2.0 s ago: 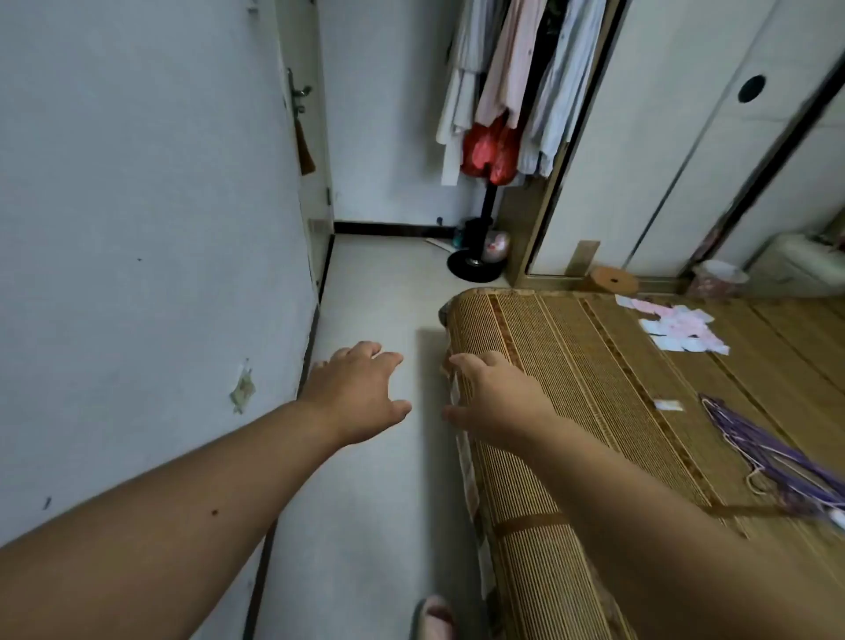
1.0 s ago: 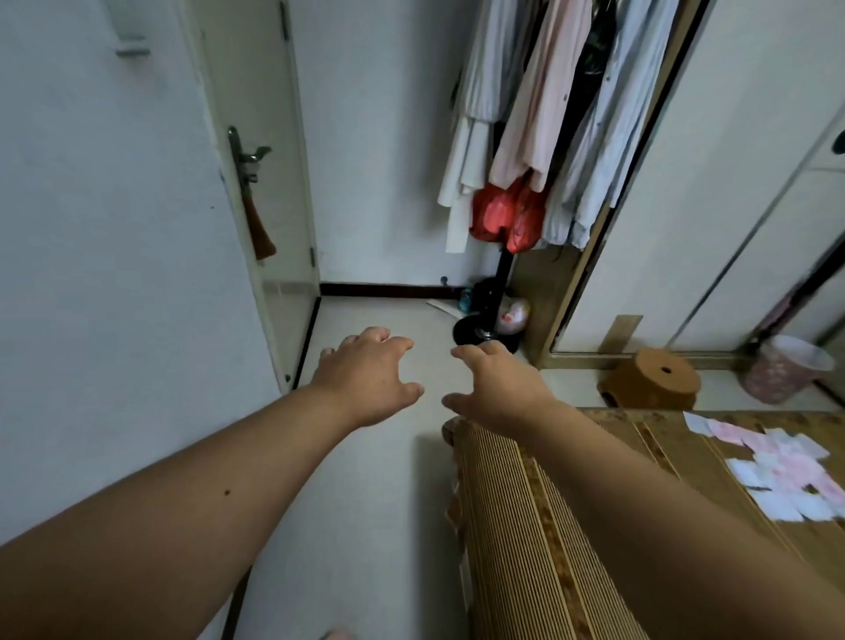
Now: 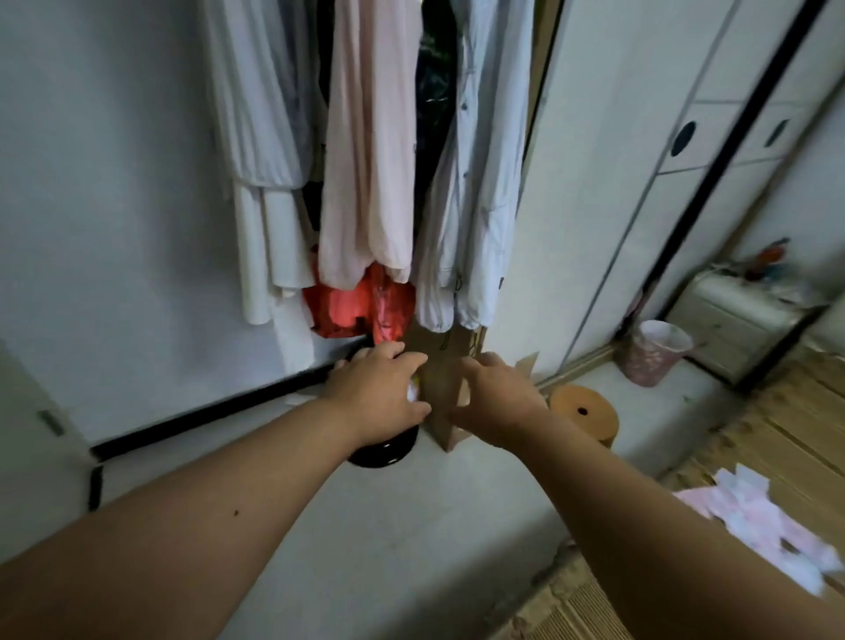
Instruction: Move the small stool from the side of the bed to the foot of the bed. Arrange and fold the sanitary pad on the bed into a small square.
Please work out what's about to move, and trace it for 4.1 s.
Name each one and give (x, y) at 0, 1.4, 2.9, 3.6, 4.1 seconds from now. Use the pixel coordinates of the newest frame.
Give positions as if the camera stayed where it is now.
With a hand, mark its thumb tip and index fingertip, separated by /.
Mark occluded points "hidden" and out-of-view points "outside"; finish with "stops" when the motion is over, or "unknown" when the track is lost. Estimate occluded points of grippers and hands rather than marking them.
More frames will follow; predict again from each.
left hand: (432, 402)/(424, 345) (765, 352)/(780, 352) outside outside (806, 496)/(833, 521)
right hand: (437, 410)/(447, 367) (775, 372)/(815, 367) outside outside (803, 502)/(836, 530)

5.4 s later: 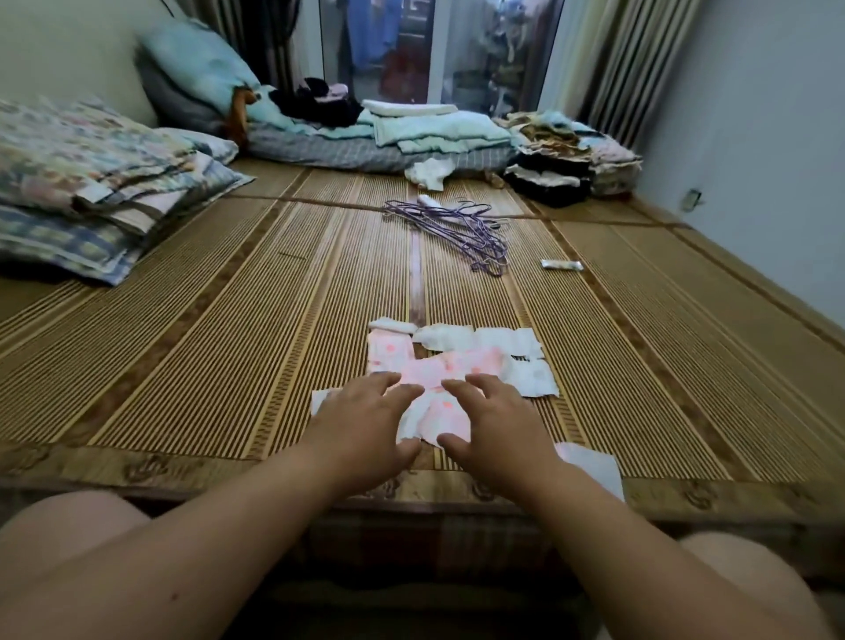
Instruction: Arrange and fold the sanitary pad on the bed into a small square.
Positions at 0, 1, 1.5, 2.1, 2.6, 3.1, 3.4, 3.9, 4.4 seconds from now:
pink flower-print pad: (449, 422) (477, 442) (444, 441) (473, 438) (451, 407) (463, 424) (455, 424) (448, 425) (476, 433)
left hand: (426, 435)/(424, 372) (385, 456)/(376, 400) (421, 463)/(424, 403) (474, 468)/(458, 441) (429, 395)/(420, 391) (376, 415)/(387, 405) (379, 400)/(382, 402) (374, 408)/(367, 417) (394, 405)/(398, 407)
right hand: (435, 430)/(442, 372) (376, 458)/(394, 400) (432, 443)/(435, 398) (486, 434)/(491, 443) (530, 393)/(526, 396) (556, 415)/(544, 415) (556, 424)/(551, 411) (505, 428)/(521, 431) (566, 403)/(580, 390)

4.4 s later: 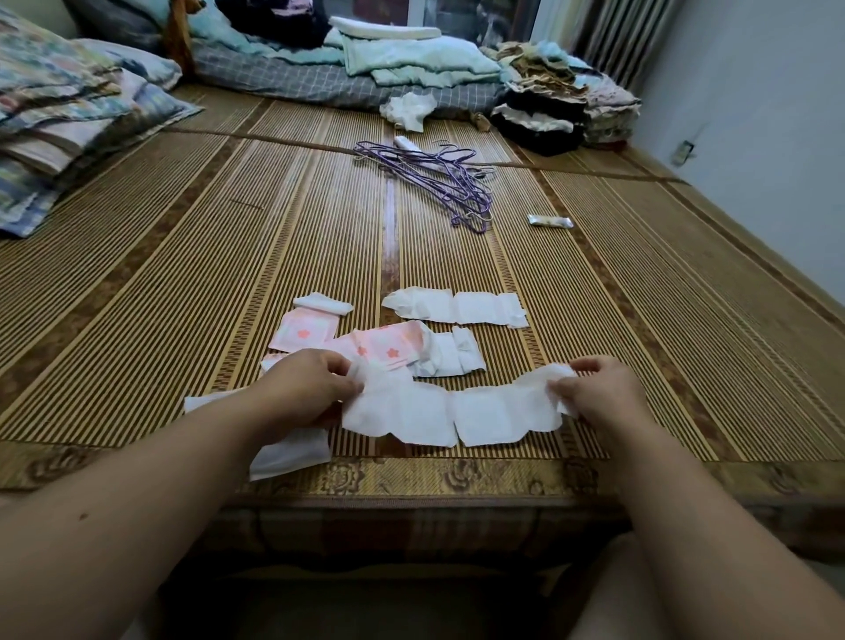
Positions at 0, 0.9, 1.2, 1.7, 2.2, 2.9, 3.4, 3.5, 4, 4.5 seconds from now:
pink flower-print pad: (452, 414) (453, 415) (455, 415) (454, 415) (451, 415) (448, 416) (438, 403) (436, 413) (434, 408) (553, 379)
left hand: (359, 386)/(364, 388) (392, 392)/(395, 394) (430, 396)/(437, 391) (392, 425)/(377, 390) (390, 421)/(384, 403) (387, 419)/(378, 415) (423, 388)/(423, 388) (426, 389)/(427, 386) (421, 373)/(436, 380) (415, 363)/(423, 357)
right hand: (551, 381)/(567, 366) (481, 400)/(479, 375) (479, 400)/(477, 379) (500, 410)/(519, 387) (484, 391)/(504, 400) (496, 410)/(509, 418) (444, 380)/(446, 383) (427, 381)/(428, 387) (438, 386)/(444, 339) (569, 358)/(572, 355)

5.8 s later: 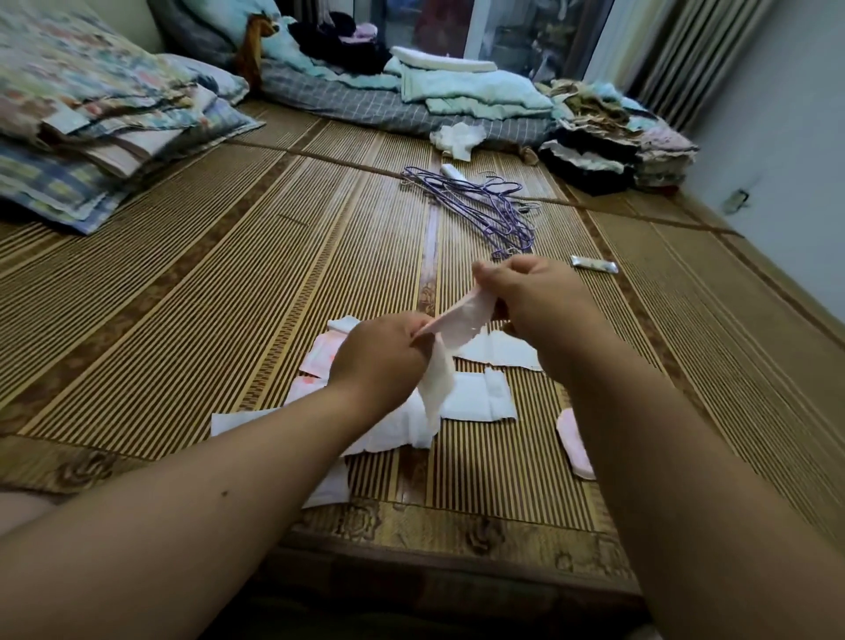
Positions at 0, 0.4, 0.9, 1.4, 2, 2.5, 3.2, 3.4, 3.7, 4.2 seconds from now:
pink flower-print pad: (446, 337) (440, 401) (458, 419) (463, 475) (444, 471) (431, 470) (448, 465) (447, 463) (449, 463) (454, 459)
left hand: (434, 323)/(440, 341) (466, 361)/(463, 374) (405, 413)/(405, 413) (350, 393)/(335, 411) (345, 392)/(341, 410) (351, 394)/(348, 408) (402, 405)/(397, 401) (383, 454)/(354, 442) (384, 440)/(377, 440) (439, 429)/(445, 425)
right hand: (472, 261)/(473, 292) (457, 389)/(481, 307) (530, 393)/(528, 402) (581, 471)/(567, 463) (548, 432)/(553, 443) (469, 440)/(452, 441) (507, 440)/(509, 431) (485, 450)/(507, 457) (493, 450)/(502, 450) (457, 428)/(455, 419)

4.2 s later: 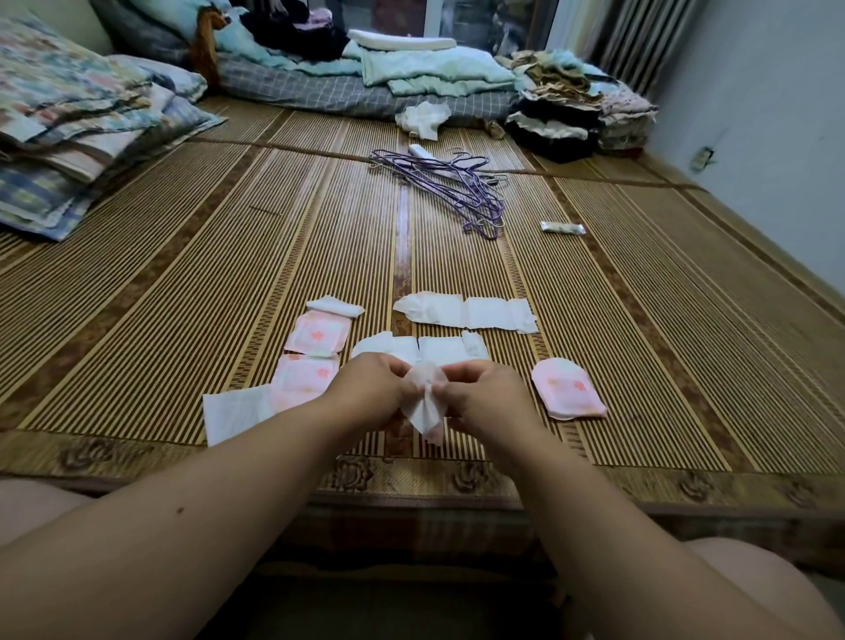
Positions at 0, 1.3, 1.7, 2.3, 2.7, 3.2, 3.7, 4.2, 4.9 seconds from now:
pink flower-print pad: (426, 400) (582, 374) (574, 379) stops
white pad with blue patterned back: (421, 348) (421, 348) (421, 348) (421, 348) (421, 358) (450, 295) (428, 368) (414, 427) (408, 427)
left hand: (418, 385)/(424, 382) (540, 358)/(545, 335) (563, 347)/(567, 333) (408, 375)/(406, 344) (396, 387)/(393, 360) (453, 313)/(448, 308) (340, 349)/(336, 362) (341, 409)/(327, 422) (302, 391)/(296, 404)
right hand: (434, 382)/(431, 373) (595, 389)/(604, 362) (584, 397)/(597, 378) (463, 344)/(471, 324) (458, 341)/(461, 343) (474, 236)/(465, 226) (508, 361)/(493, 338) (487, 396)/(501, 398) (447, 392)/(445, 401)

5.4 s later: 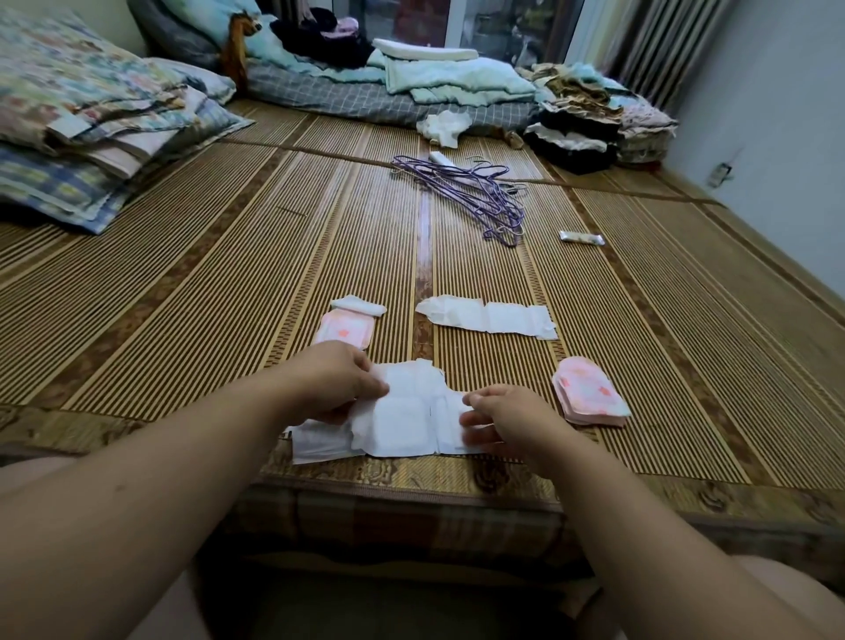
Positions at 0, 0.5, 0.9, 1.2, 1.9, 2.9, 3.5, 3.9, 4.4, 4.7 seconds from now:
white pad with blue patterned back: (433, 422) (434, 424) (434, 424) (442, 409) (450, 397) (574, 369) (583, 384) stops
left hand: (385, 388)/(378, 392) (365, 398)/(346, 407) (376, 423)/(358, 422) (381, 402)/(366, 404) (456, 371)/(451, 380) (555, 351)/(551, 334) (563, 366)/(560, 357) (458, 323)/(447, 295) (451, 321)/(428, 315) (432, 302)/(434, 296)
right hand: (471, 398)/(461, 405) (502, 407)/(504, 395) (480, 423)/(492, 424) (497, 401)/(502, 384) (457, 390)/(452, 373) (596, 386)/(584, 383) (616, 375)/(624, 377) (534, 334)/(542, 321) (539, 323)/(543, 327) (554, 285)/(553, 288)

